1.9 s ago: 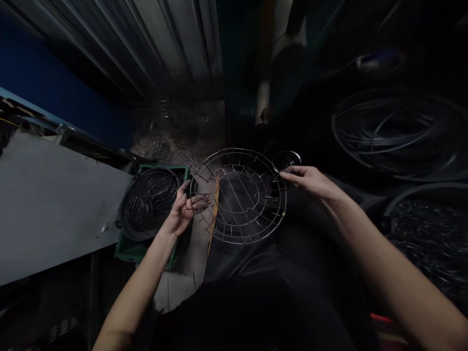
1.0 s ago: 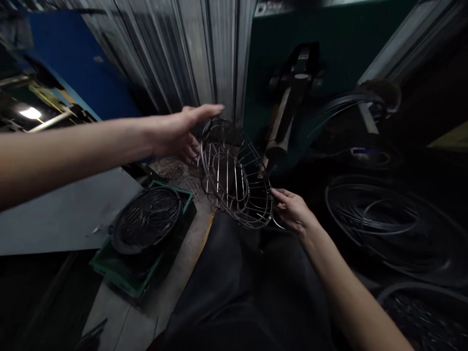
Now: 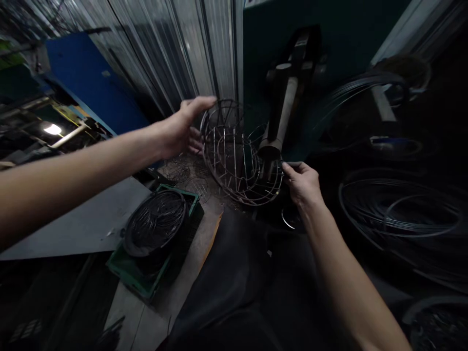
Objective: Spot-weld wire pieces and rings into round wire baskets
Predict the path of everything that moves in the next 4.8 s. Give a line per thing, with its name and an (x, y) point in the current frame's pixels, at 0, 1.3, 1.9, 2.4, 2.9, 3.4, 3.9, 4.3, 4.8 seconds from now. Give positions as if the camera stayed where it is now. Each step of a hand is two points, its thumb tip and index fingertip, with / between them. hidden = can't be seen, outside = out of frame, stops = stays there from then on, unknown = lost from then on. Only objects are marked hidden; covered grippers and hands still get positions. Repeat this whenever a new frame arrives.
round wire basket: (240, 156) (237, 181) (235, 182) (233, 176) (234, 175) (233, 175) (234, 176) stops
right hand: (284, 161)/(287, 166) (275, 180)/(279, 181) (274, 178)/(281, 181) (275, 180)/(284, 184) (272, 180)/(292, 176) (271, 181)/(286, 174) (269, 180)/(287, 174) (269, 180)/(289, 173) (305, 200)/(322, 192)

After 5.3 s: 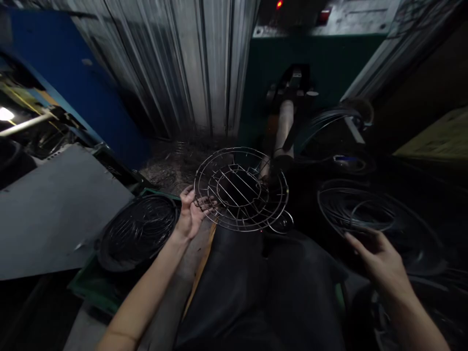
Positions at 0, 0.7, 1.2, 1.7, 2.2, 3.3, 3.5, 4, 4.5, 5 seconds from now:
round wire basket: (241, 189) (240, 176) (239, 181) (245, 186) (246, 183) (243, 190) (239, 187) (236, 248) (276, 256) (274, 242)
left hand: (196, 190)/(195, 185) (218, 145)/(206, 134) (205, 156)/(201, 150) (201, 162)/(211, 170) (201, 161)/(209, 168) (193, 175)/(203, 176) (202, 160)/(205, 161) (205, 195)/(212, 184) (250, 184)/(251, 196) (257, 175)/(255, 188)
right hand: (343, 234)/(351, 228) (307, 247)/(307, 243) (307, 247)/(308, 244) (305, 245)/(306, 243) (306, 247)/(307, 244) (312, 247)/(313, 246) (310, 247)/(312, 246) (320, 238)/(323, 237) (299, 191)/(295, 190) (296, 185)/(292, 186)

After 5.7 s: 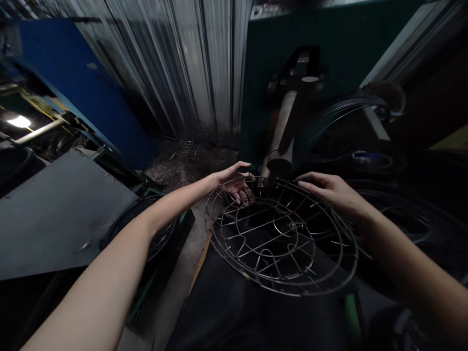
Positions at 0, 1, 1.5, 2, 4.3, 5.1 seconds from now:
round wire basket: (278, 235) (280, 239) (279, 238) (283, 235) (289, 259) (220, 252)
left hand: (250, 164)/(255, 182) (259, 159)/(269, 175) (261, 160)/(264, 176) (251, 152)/(259, 169) (249, 182)/(253, 199) (213, 238)/(203, 219)
right hand: (298, 183)/(295, 185) (275, 177)/(275, 173) (265, 176)/(273, 181) (268, 175)/(273, 175) (394, 251)/(364, 236) (218, 242)/(229, 239)

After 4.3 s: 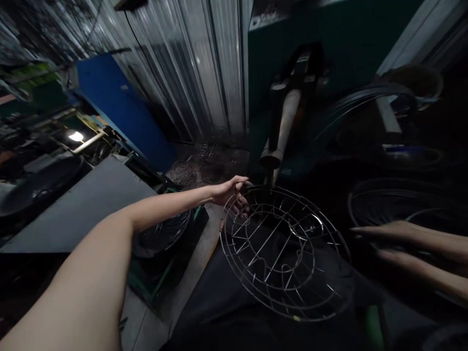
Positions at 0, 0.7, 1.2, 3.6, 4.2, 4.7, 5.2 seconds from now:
round wire basket: (284, 252) (221, 242) (217, 248) hidden hidden hidden hidden
looped wire basket frame: hidden hidden hidden (269, 263) (254, 263) (231, 264) (263, 266)
large wire ring: hidden hidden hidden hidden hidden (320, 250) (264, 267)
left hand: (247, 179)/(253, 196) (215, 229)/(209, 213) (219, 268)/(228, 272) (221, 223)/(232, 207) (246, 249)/(248, 232) (215, 225)/(240, 226) (227, 234)/(234, 227)
right hand: (377, 244)/(354, 230) (218, 232)/(229, 231) (226, 244)/(235, 246) (330, 280)/(329, 288) unknown

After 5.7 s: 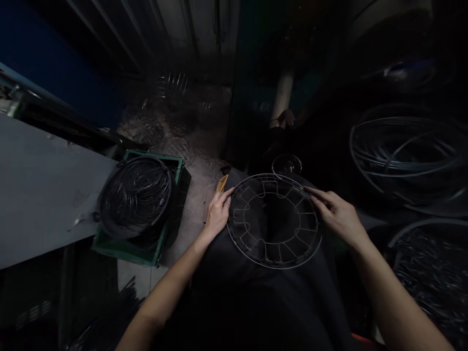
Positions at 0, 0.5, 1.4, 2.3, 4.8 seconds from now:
left hand: (229, 198)/(234, 189) (229, 199)/(234, 189) (232, 195)/(238, 184) (234, 197)/(236, 186) (122, 212)/(117, 211)
right hand: (311, 197)/(304, 189) (311, 203)/(305, 190) (311, 203)/(305, 192) (306, 265)/(323, 214) unknown

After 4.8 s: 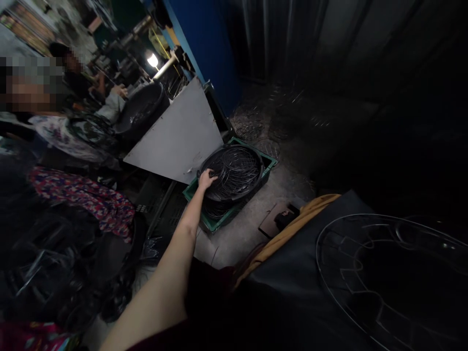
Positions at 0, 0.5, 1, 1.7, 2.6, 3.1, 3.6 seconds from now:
looped wire basket frame: (406, 288) (406, 288) (406, 288) (405, 286) (396, 281) (387, 272) (418, 249)
large wire ring: (402, 285) (402, 285) (402, 285) (400, 282) (392, 278) (383, 268) (426, 237)
wire ring with parallel crossbars: hidden (228, 172) (265, 192) (457, 291) (431, 283) (429, 280) outside

